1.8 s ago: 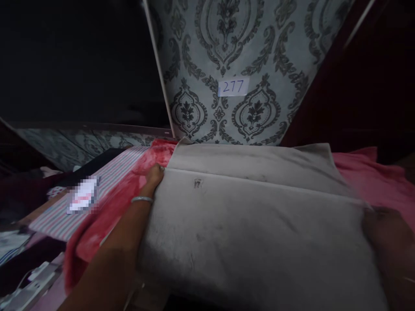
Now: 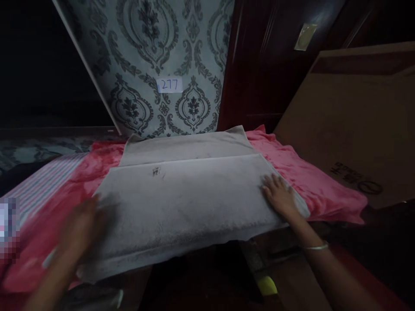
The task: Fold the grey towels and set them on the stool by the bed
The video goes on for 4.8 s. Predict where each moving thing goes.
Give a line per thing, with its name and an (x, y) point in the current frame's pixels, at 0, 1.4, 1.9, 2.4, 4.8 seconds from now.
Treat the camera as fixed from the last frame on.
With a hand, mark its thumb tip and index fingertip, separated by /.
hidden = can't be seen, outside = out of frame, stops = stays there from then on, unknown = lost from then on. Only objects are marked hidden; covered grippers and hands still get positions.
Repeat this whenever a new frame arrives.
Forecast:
grey towel: (188, 197) (198, 197) (185, 193) (187, 187) (199, 198)
left hand: (127, 203)/(127, 188) (125, 194)/(120, 184) (149, 175)/(147, 167) (149, 173)/(147, 166) (61, 267)/(76, 243)
right hand: (262, 185)/(261, 177) (247, 179)/(246, 170) (218, 169)/(218, 161) (260, 161)/(262, 157) (266, 222)/(263, 201)

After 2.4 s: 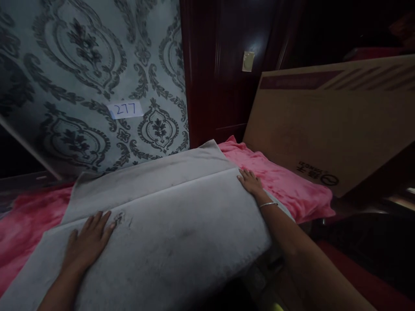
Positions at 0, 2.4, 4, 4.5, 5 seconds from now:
grey towel: (165, 229) (181, 245) (170, 212) (177, 226) (182, 228)
left hand: (110, 225)/(109, 214) outside unknown
right hand: (239, 176)/(240, 170) (261, 248)/(252, 222) unknown

